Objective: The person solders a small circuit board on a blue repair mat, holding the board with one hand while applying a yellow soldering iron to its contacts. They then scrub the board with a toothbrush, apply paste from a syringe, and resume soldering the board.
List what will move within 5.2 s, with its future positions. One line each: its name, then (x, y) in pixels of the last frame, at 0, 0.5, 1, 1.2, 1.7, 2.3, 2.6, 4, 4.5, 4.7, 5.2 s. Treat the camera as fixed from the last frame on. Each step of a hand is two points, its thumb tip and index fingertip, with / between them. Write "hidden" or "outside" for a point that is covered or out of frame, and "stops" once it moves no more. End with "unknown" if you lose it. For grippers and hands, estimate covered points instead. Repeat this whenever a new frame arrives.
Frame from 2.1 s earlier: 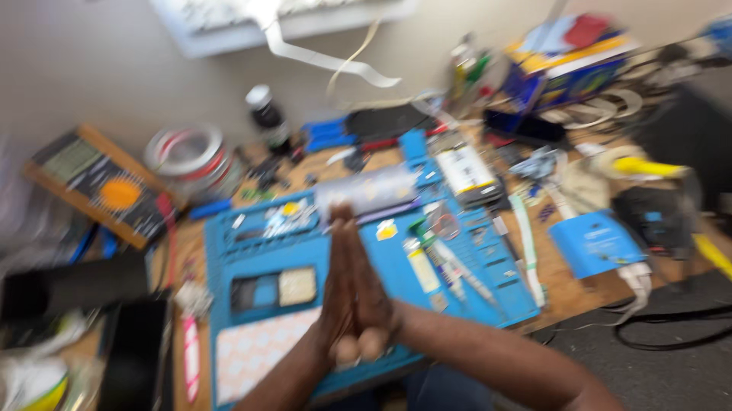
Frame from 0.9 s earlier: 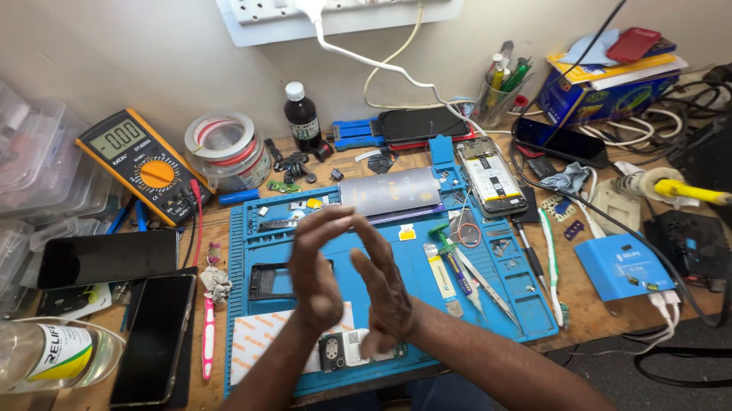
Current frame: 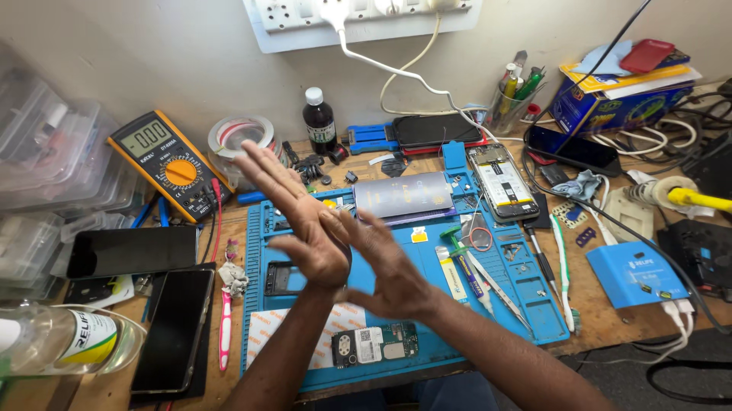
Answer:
black smartphone: (435, 129) (420, 129) (439, 105) (443, 102) (428, 126) (429, 121) (427, 129) (437, 128) stops
stack of dark Crown LCD cards: (404, 196) (404, 196) (404, 196) (404, 196) (404, 196) (404, 196) (404, 196) (405, 178) (399, 200) stops
left hand: (287, 229)/(284, 169) (384, 230)/(394, 199) (382, 234)/(396, 197) (379, 230)/(393, 196) (369, 223)/(385, 193) (369, 227)/(385, 196) (295, 194)/(326, 169) (240, 183)/(273, 157) (253, 184)/(286, 162) (260, 185)/(293, 164) (267, 186)/(300, 165)
right hand: (336, 295)/(343, 220) (423, 151)/(414, 115) (447, 108)/(444, 100) (456, 102)/(453, 95) (441, 131)/(429, 115) (437, 132)/(425, 110) (436, 149)/(427, 120) (431, 197)/(408, 165) (458, 150)/(435, 145) (458, 163)/(441, 165) (465, 161)/(468, 162)

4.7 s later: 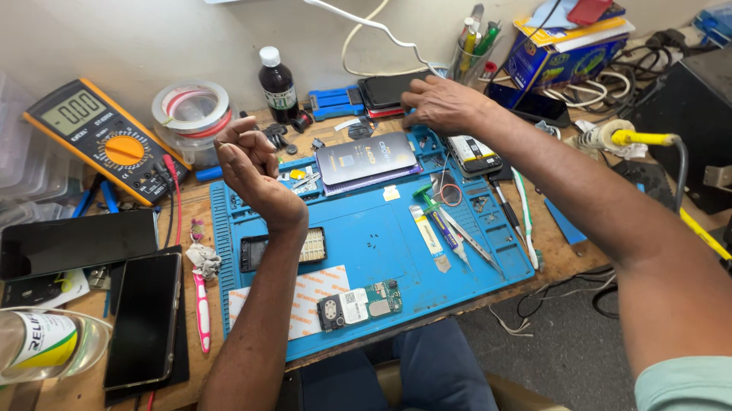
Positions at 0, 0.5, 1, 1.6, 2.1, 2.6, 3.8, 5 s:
red spool of solder wire: (488, 70) (488, 70) (488, 70) (488, 70) (488, 70) (488, 70) (439, 231) (409, 256)
left hand: (219, 147)/(253, 125) (227, 148)/(260, 126) (239, 148)/(272, 131) (249, 146)/(279, 130) (266, 147)/(292, 137) (328, 324)/(323, 303) (414, 280)/(408, 236) (413, 273)/(401, 245)
right hand: (420, 123)/(404, 127) (427, 122)/(429, 122) (421, 125)/(412, 126) (447, 138)/(434, 135) (497, 251)/(504, 236) (501, 200)/(503, 198) (459, 232)/(449, 217) (427, 266)/(423, 248)

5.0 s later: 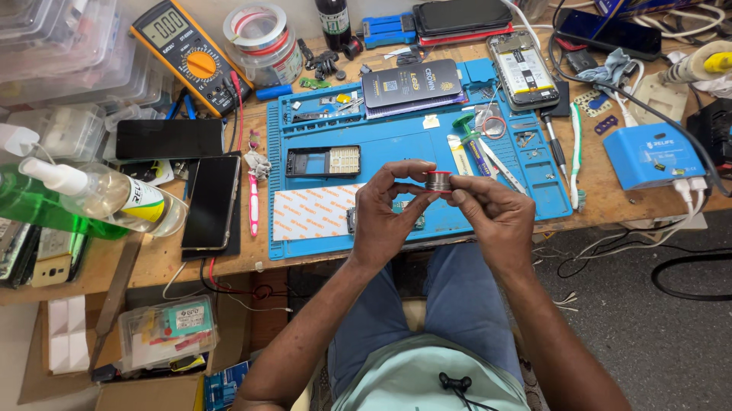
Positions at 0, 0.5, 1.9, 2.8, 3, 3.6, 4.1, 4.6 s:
yellow soldering iron: (723, 62) (723, 62) (723, 62) (723, 62) (723, 62) (727, 58) (711, 164) (600, 201)
red spool of solder wire: (438, 182) (434, 187) (413, 173) (434, 140) (433, 141) (429, 147) stops
left hand: (438, 196)/(429, 166) (439, 195)/(434, 171) (417, 182)/(410, 159) (440, 135)/(433, 131) (438, 137)/(430, 136) (413, 116)/(405, 97) (342, 207)/(330, 189) (341, 210)/(326, 192)
right hand: (455, 193)/(454, 176) (455, 195)/(454, 181) (505, 175)/(507, 156) (524, 201)/(526, 196) (569, 211)/(575, 203) (701, 90)/outside (720, 204)/(706, 193) (665, 194)/(632, 199)

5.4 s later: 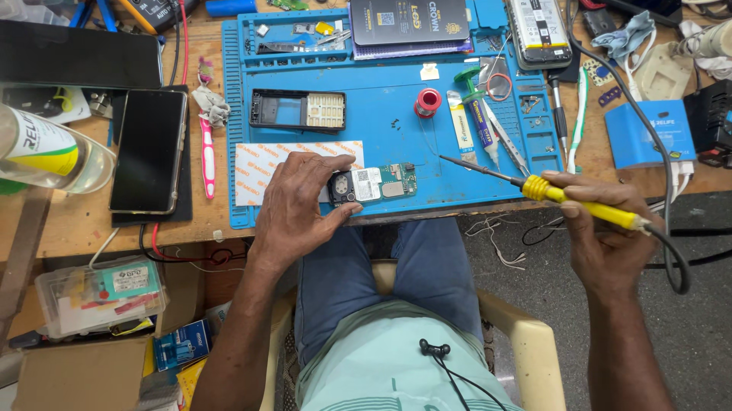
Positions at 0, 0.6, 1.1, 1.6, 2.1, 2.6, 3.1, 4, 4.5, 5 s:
yellow soldering iron: (540, 188) (530, 185) (528, 184) (524, 183) (578, 183) (516, 211) (505, 213) (501, 212) (498, 215) (534, 203)
right hand: (567, 198)/(574, 195) (556, 195)/(565, 191) (556, 194)/(565, 190) (555, 192)/(563, 188) (633, 200)/(629, 184) (557, 219)/(571, 205) (540, 219)/(555, 208) (540, 223)/(556, 212) (536, 226)/(554, 215) (577, 223)/(591, 202)

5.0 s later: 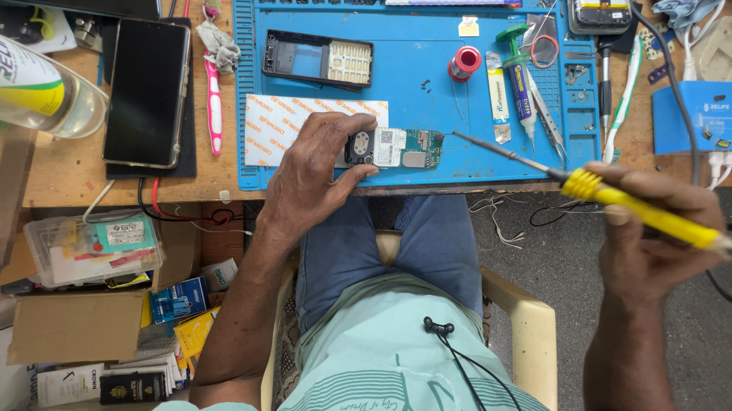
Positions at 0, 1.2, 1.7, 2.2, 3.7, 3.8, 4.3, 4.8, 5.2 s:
yellow soldering iron: (583, 185) (521, 212) (517, 209) (520, 209) (519, 207) (522, 210) (509, 216) (498, 206) (500, 206)
green phone circuit board: (396, 148) (416, 93) (415, 95) (415, 95) (415, 96) (414, 96) (407, 98) (404, 92) (405, 92)
left hand: (376, 174)/(370, 118) (425, 49)/(426, 16) (424, 53)/(423, 16) (421, 53)/(421, 9) (419, 53)/(419, 15) (420, 50)/(419, 13) (417, 69)/(409, 23) (413, 63)/(405, 19) (413, 63)/(406, 19)
right hand: (612, 208)/(630, 188) (525, 219)/(534, 204) (521, 217)/(531, 202) (524, 217)/(534, 201) (527, 214)/(536, 199) (536, 215)/(542, 200) (510, 221)/(526, 204) (496, 212)/(510, 198) (498, 210)/(512, 196)

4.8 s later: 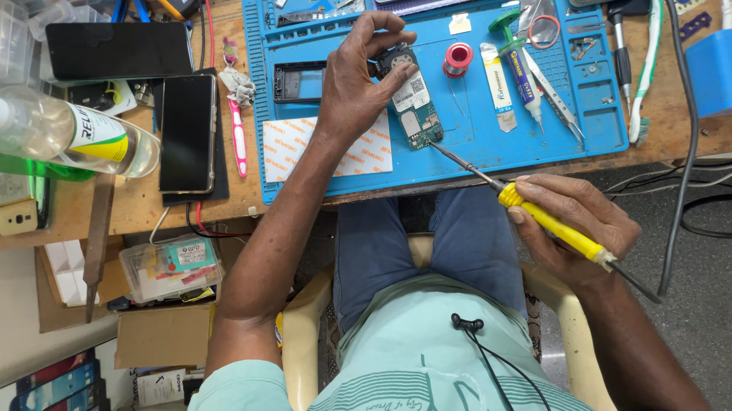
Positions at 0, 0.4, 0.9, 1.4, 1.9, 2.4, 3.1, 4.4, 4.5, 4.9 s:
yellow soldering iron: (514, 195) (515, 195) (516, 196) (514, 196) (511, 197) (513, 199) (516, 198) (535, 195) (564, 190) (612, 158)
green phone circuit board: (411, 97) (411, 96) (412, 97) (412, 97) (413, 98) (413, 98) (414, 97) (408, 100) (395, 110) (374, 145)
left hand: (415, 69)/(400, 30) (415, 68)/(401, 30) (417, 69)/(403, 28) (417, 69)/(404, 27) (418, 67)/(402, 24) (417, 68)/(402, 23) (418, 68)/(401, 20) (406, 69)/(399, 36) (388, 89)/(387, 65) (374, 171)/(366, 129)
right hand: (513, 201)/(524, 185) (515, 200)/(525, 183) (516, 201)/(527, 185) (513, 201)/(523, 185) (511, 203)/(523, 185) (511, 206)/(523, 188) (517, 204)/(527, 186) (540, 198)/(552, 183) (566, 196)/(580, 178) (646, 169)/(622, 152)

